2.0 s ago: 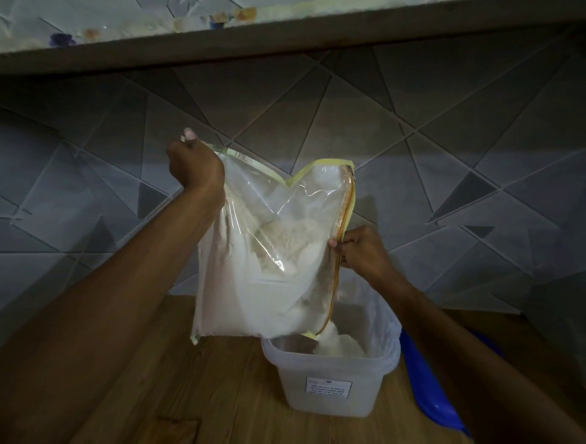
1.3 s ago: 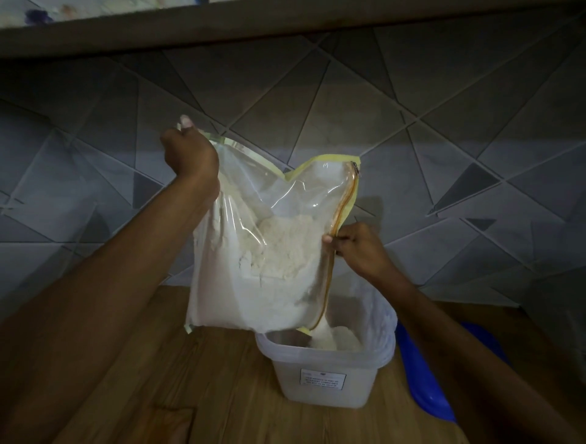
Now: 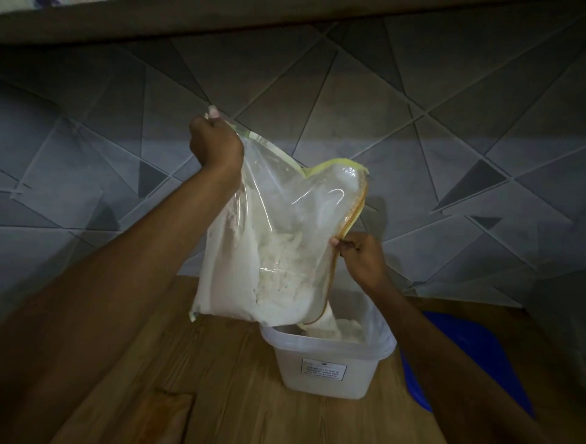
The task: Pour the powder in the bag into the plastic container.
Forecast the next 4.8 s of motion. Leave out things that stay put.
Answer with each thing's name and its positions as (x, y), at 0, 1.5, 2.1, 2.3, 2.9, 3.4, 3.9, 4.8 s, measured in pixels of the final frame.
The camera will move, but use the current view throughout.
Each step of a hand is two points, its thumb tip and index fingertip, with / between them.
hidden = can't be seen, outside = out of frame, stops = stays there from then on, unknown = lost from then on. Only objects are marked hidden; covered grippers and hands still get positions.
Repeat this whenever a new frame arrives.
clear zip bag with yellow edges: (277, 236) (284, 238) (290, 239) (296, 239) (306, 235) (303, 239) (310, 237) (307, 238)
left hand: (212, 110)/(212, 122) (227, 111)/(228, 125) (240, 109)/(243, 123) (246, 106)/(256, 123) (253, 101)/(263, 122) (254, 101)/(263, 121) (259, 101)/(274, 122) (271, 130)/(274, 138)
right hand: (330, 238)/(326, 242) (338, 250)/(329, 249) (349, 243)/(349, 256) (350, 246)/(350, 258) (356, 251)/(351, 256) (354, 259)/(351, 263) (385, 232)/(384, 227) (327, 154)/(326, 163)

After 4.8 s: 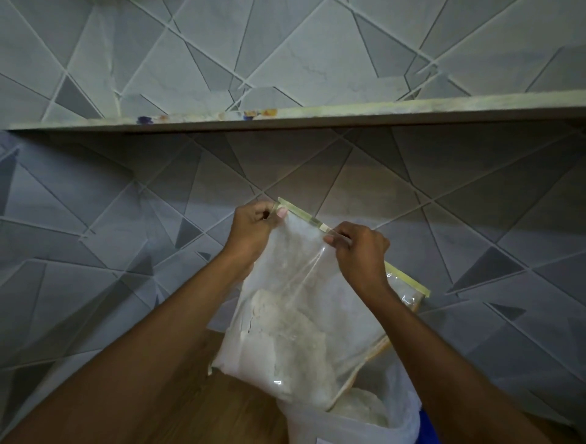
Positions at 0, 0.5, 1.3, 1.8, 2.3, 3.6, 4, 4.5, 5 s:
clear zip bag with yellow edges: (307, 307) (305, 307) (307, 312) (312, 309) (321, 312) (347, 307) (358, 308) (366, 307) (369, 303)
left hand: (284, 211)/(286, 218) (283, 211)/(282, 210) (210, 371)/(218, 373) (204, 348)/(217, 357) (208, 326)/(212, 329) (231, 284)/(237, 295) (241, 274)/(246, 287) (247, 262)/(251, 275) (249, 250)/(252, 263)
right hand: (332, 233)/(330, 240) (294, 230)/(304, 234) (292, 218)/(291, 225) (309, 216)/(310, 231) (333, 213)/(335, 229) (385, 211)/(387, 234) (404, 209)/(404, 232) (425, 210)/(418, 223) (443, 212)/(434, 225)

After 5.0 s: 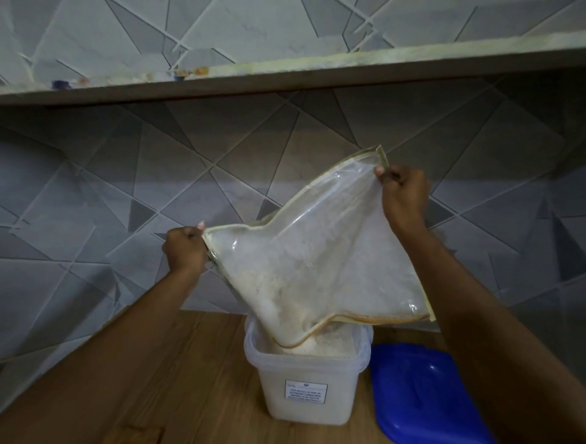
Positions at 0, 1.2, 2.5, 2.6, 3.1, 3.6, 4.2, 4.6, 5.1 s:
clear zip bag with yellow edges: (320, 256) (314, 253) (316, 255) (310, 254) (316, 238) (306, 247) (309, 247) (304, 246) (309, 233)
left hand: (203, 220)/(208, 233) (196, 212)/(197, 225) (203, 193)/(198, 206) (202, 194)/(198, 207) (206, 187)/(202, 199) (208, 184)/(204, 194) (208, 193)/(205, 203) (205, 196)/(198, 207) (195, 192)/(194, 204)
right hand: (378, 166)/(372, 178) (376, 167)/(375, 189) (375, 168)/(382, 193) (371, 169)/(376, 194) (375, 158)/(373, 178) (364, 165)/(366, 185) (360, 159)/(366, 184) (352, 154)/(362, 180) (368, 145)/(376, 173)

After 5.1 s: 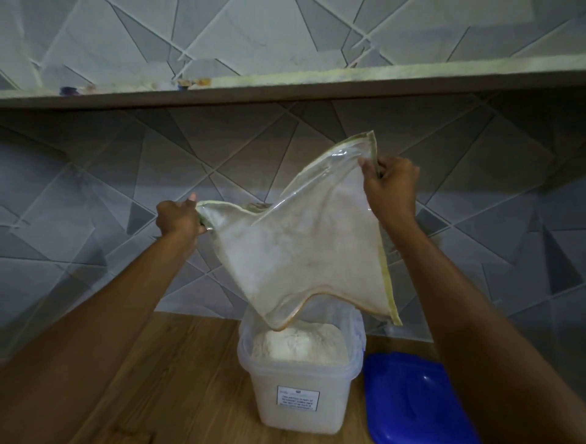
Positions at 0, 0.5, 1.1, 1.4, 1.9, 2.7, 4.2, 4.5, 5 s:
clear zip bag with yellow edges: (304, 240) (300, 235) (299, 224) (298, 229) (295, 232) (290, 230) (283, 234) stops
left hand: (194, 197)/(193, 209) (186, 202)/(195, 213) (193, 208)/(192, 223) (191, 206)/(192, 220) (192, 207)/(190, 221) (180, 221)/(178, 210) (219, 257)/(188, 220) (221, 250)/(212, 249) (216, 240)/(207, 228)
right hand: (362, 156)/(370, 183) (358, 147)/(365, 172) (355, 140)/(365, 164) (361, 147)/(369, 169) (356, 154)/(367, 177) (364, 165)/(354, 159) (345, 210)/(351, 197) (352, 202)/(356, 193) (356, 204)/(355, 195)

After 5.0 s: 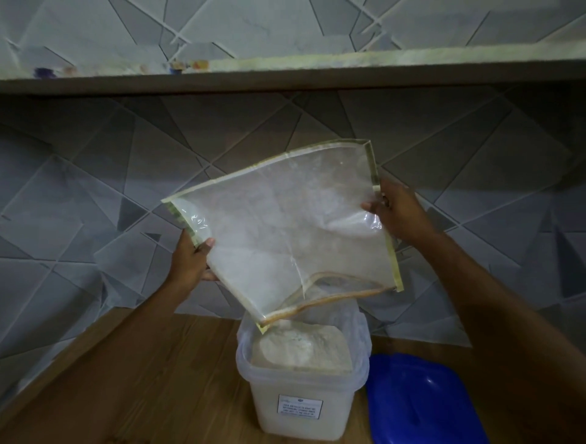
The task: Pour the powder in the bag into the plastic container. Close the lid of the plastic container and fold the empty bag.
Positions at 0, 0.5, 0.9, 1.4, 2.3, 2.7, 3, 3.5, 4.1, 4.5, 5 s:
clear zip bag with yellow edges: (287, 231) (296, 229) (299, 232) (260, 266) (172, 344) (162, 373) (161, 374) (148, 373) stops
blue plastic container lid: (423, 401) (423, 401) (423, 401) (423, 401) (423, 401) (423, 401) (423, 401) (423, 401) (423, 401) (423, 401) (423, 414)
left hand: (213, 240)/(203, 227) (221, 240)/(213, 228) (222, 235)/(216, 226) (182, 272)/(182, 268) (116, 324)/(109, 324) (105, 354)/(96, 346) (97, 352)/(94, 347) (144, 324)/(145, 314) (344, 359)/(342, 344) (411, 420)/(398, 405) (404, 429)/(390, 421)
right hand: (364, 203)/(363, 193) (370, 212)/(371, 197) (364, 207)/(363, 199) (317, 244)/(318, 229) (217, 315)/(227, 305) (208, 344)/(208, 342) (199, 356)/(206, 348) (188, 327)/(188, 321) (404, 358)/(404, 355) (459, 414)/(458, 410) (460, 427)/(486, 424)

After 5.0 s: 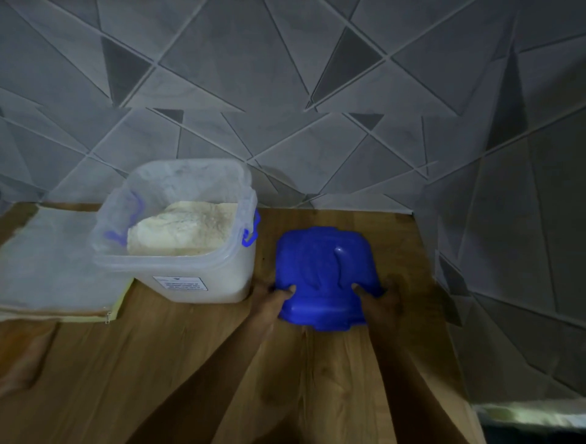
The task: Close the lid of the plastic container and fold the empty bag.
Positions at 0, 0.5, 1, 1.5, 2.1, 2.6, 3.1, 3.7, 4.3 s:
blue plastic container lid: (325, 275) (343, 231) (185, 205) (176, 212) (179, 208) (185, 211) stops
left hand: (298, 289)/(289, 284) (307, 270)/(299, 259) (166, 266)/(146, 295) (93, 232)/(90, 256) (113, 199)/(109, 202) (117, 196)/(114, 200) (123, 191)/(119, 195) (123, 191)/(120, 195) (126, 199)/(133, 212)
right hand: (350, 284)/(380, 278) (392, 245)/(404, 244) (239, 169)/(248, 159) (223, 163)/(241, 152) (229, 185)/(233, 190) (238, 199)/(236, 211) (244, 199)/(245, 212) (217, 182)/(254, 192) (217, 182)/(253, 189)

